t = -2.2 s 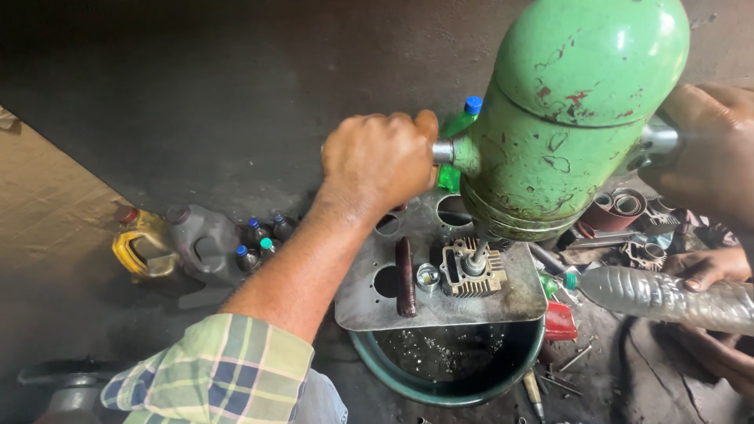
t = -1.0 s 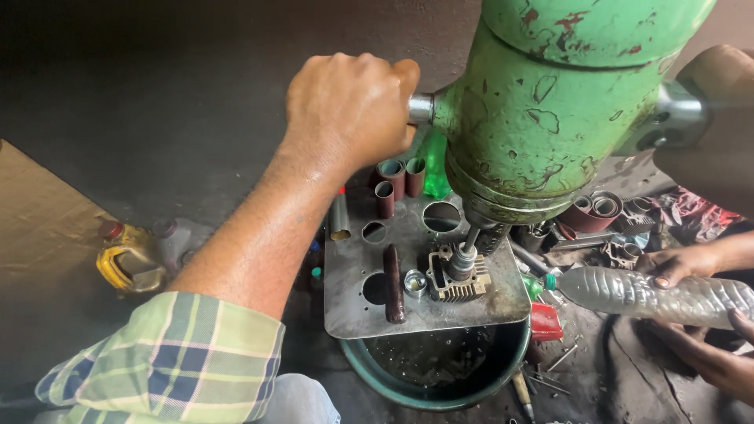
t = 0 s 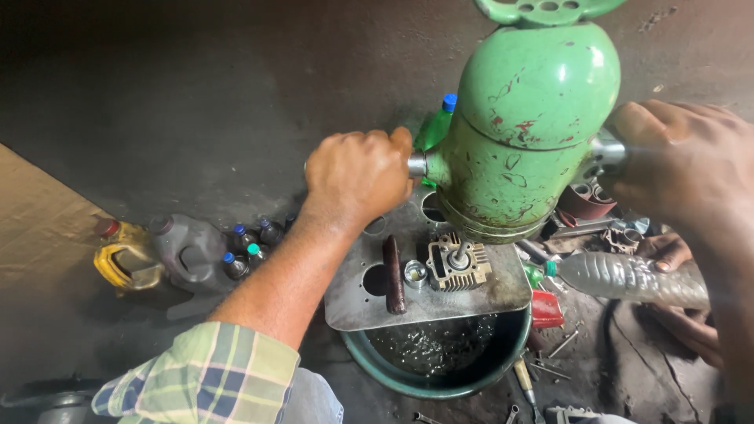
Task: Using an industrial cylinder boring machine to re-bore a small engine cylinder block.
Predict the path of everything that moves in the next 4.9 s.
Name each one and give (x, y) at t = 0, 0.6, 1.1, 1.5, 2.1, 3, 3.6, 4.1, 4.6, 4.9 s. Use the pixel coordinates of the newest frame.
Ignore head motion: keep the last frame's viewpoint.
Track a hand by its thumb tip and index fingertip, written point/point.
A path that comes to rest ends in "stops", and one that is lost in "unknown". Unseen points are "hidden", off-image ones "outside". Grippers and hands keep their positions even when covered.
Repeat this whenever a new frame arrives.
green two-handled boring machine: (521, 144) (543, 108) (550, 78) (532, 123) (515, 139) (550, 81) (549, 97) (541, 124) (536, 125) (552, 81)
left hand: (402, 165)/(392, 155) (395, 152)/(394, 149) (393, 120)/(392, 99) (401, 144)/(394, 126) (402, 166)/(392, 157) (407, 133)/(402, 115) (424, 149)/(409, 129) (421, 164)/(405, 148) (428, 172)/(407, 168) (409, 132)/(406, 121)
right hand: (610, 170)/(622, 130) (622, 144)/(618, 83) (650, 136)/(658, 87) (629, 150)/(645, 126) (606, 155)/(609, 119) (641, 129)/(646, 71) (651, 122)/(642, 87) (631, 143)/(639, 110) (638, 138)/(634, 114) (660, 108)/(666, 81)

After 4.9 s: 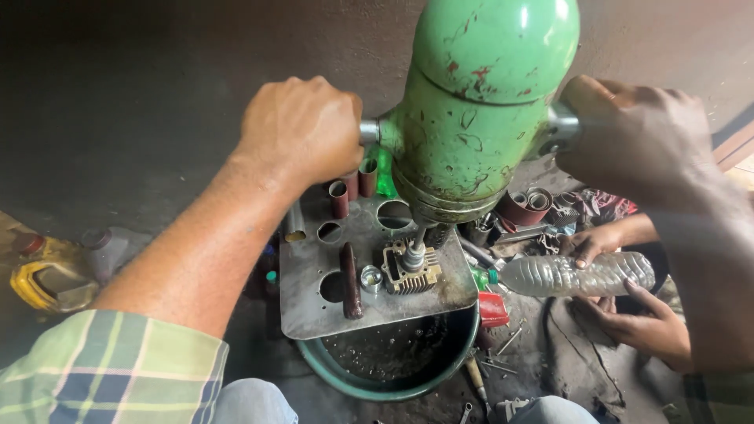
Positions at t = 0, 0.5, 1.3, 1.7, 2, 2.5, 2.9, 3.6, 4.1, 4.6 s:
green two-handled boring machine: (476, 106) (475, 116) (472, 155) (478, 127) (486, 100) (473, 122) (475, 140) (479, 114) (472, 118) (462, 158)
left hand: (343, 152)/(341, 141) (356, 145)/(346, 126) (357, 188)/(348, 186) (347, 178)/(340, 171) (332, 135)/(338, 122) (342, 146)/(339, 124) (344, 159)/(333, 152) (343, 164)/(342, 162) (341, 147)/(339, 125) (353, 192)/(337, 162)
right hand: (570, 133)/(574, 109) (572, 138)/(581, 129) (553, 168)/(554, 133) (567, 143)/(562, 116) (583, 138)/(592, 102) (572, 163)/(577, 131) (572, 168)/(571, 133) (578, 139)/(584, 116) (583, 144)/(590, 132) (551, 187)/(566, 156)

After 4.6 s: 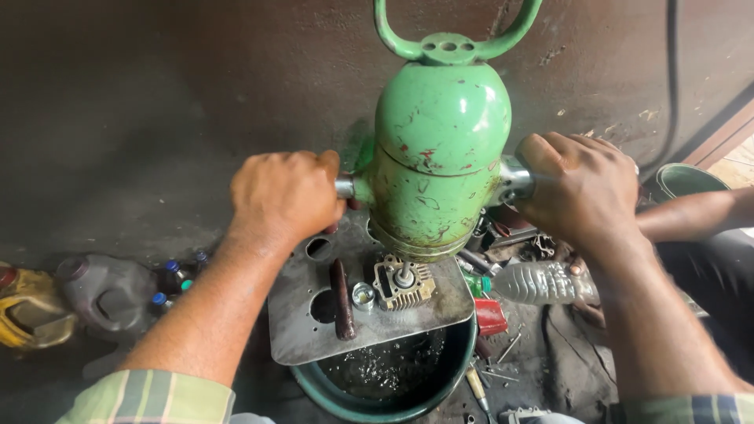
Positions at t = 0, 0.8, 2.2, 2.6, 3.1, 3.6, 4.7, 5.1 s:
green two-handled boring machine: (436, 168) (452, 114) (456, 146) (465, 110) (447, 134) (452, 161) (456, 106) (457, 105)
left hand: (339, 203)/(323, 177) (316, 156)/(320, 148) (337, 193)/(334, 194) (327, 150)/(334, 139) (326, 173)/(334, 157) (347, 208)/(345, 211) (346, 144)/(351, 139) (352, 139)/(354, 135)
right hand: (520, 191)/(531, 163) (545, 138)/(546, 107) (533, 154)/(542, 136) (545, 144)/(556, 111) (534, 159)/(543, 141) (521, 163)/(525, 139) (477, 230)/(482, 220) (396, 266)/(397, 259)

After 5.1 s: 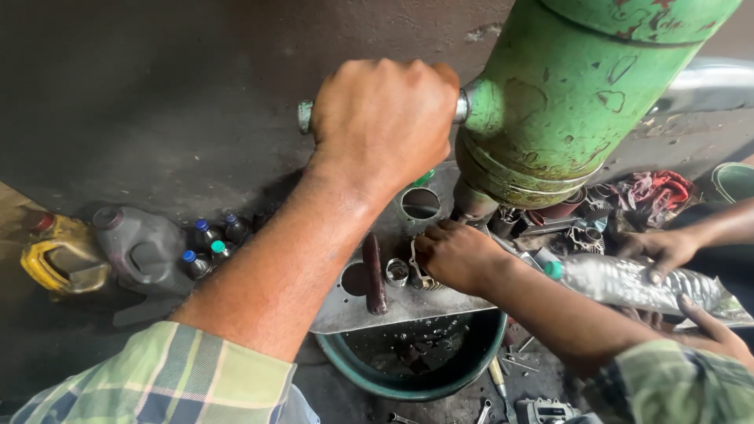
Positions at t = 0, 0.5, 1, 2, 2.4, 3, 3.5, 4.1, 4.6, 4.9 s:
green two-handled boring machine: (577, 68) (575, 77) (581, 87) (561, 88) (562, 77) (564, 50) (553, 67) (546, 83) (545, 102) (537, 115)
left hand: (418, 106)/(420, 102) (420, 96)/(417, 103) (459, 93)/(445, 120) (410, 127)/(409, 134) (410, 120)/(402, 106) (393, 104)/(393, 97) (402, 119)/(397, 96) (404, 137)/(396, 110) (405, 160)/(393, 135) (404, 159)/(390, 143)
right hand: (432, 266)/(432, 258) (446, 268)/(440, 249) (444, 260)/(443, 247) (649, 109)/(655, 77) (645, 123)/(649, 60) (649, 100)/(637, 37) (645, 118)/(663, 58) (645, 125)/(670, 92) (643, 139)/(662, 111) (645, 154)/(656, 118)

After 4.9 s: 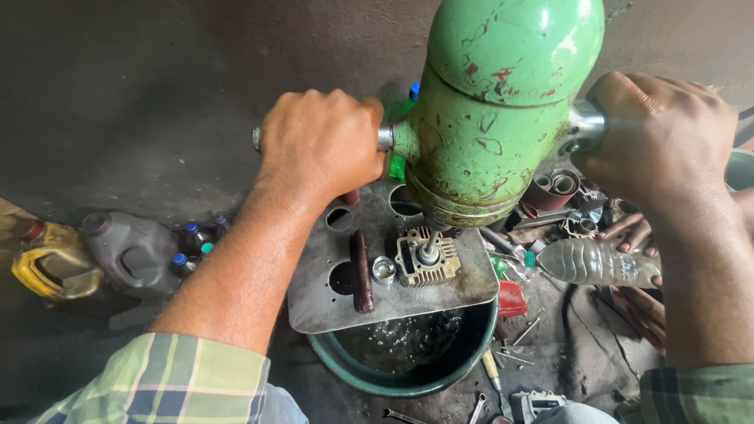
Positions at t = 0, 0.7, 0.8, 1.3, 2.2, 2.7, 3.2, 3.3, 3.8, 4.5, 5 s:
green two-handled boring machine: (491, 106) (498, 124) (496, 117) (495, 88) (504, 68) (487, 93) (488, 107) (485, 114) (505, 128) (502, 109) (511, 85)
left hand: (371, 149)/(359, 135) (371, 167)/(369, 168) (370, 158)/(368, 162) (364, 130)/(365, 128) (370, 102)/(368, 83) (360, 127)/(355, 104) (363, 150)/(352, 130) (359, 150)/(352, 134) (373, 159)/(365, 164) (366, 162)/(364, 167) (360, 130)/(357, 134)
right hand: (597, 139)/(604, 105) (563, 122)/(576, 102) (567, 117)/(579, 102) (581, 114)/(589, 71) (601, 106)/(621, 75) (593, 119)/(610, 106) (594, 140)/(607, 112) (591, 148)/(602, 111) (576, 133)/(587, 109) (576, 123)/(591, 94) (585, 120)/(579, 59)

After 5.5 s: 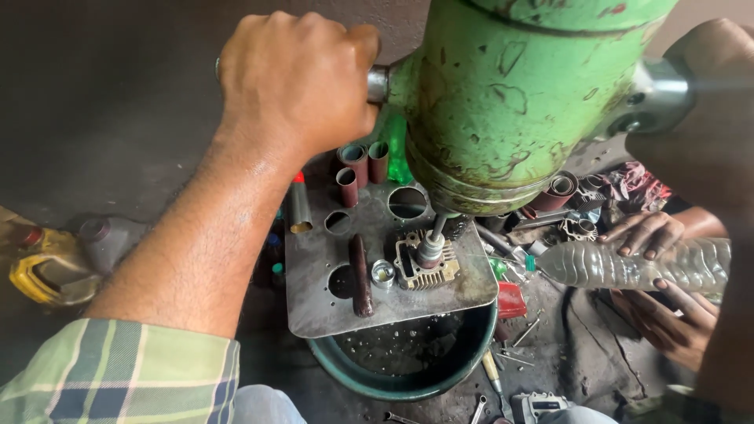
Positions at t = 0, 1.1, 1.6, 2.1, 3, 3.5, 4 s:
green two-handled boring machine: (522, 57) (496, 117) (491, 131) (484, 83) (490, 81) (491, 106) (490, 127)
left hand: (345, 88)/(350, 68) (341, 140)/(347, 108) (340, 178)/(336, 181) (333, 142)/(324, 136) (331, 110)/(332, 93) (338, 141)/(328, 112) (339, 158)/(327, 157)
right hand: (631, 128)/(662, 80) (622, 144)/(646, 147) (583, 125)/(594, 104) (603, 115)/(604, 75) (610, 136)/(627, 95) (609, 144)/(628, 111) (603, 138)/(614, 115)

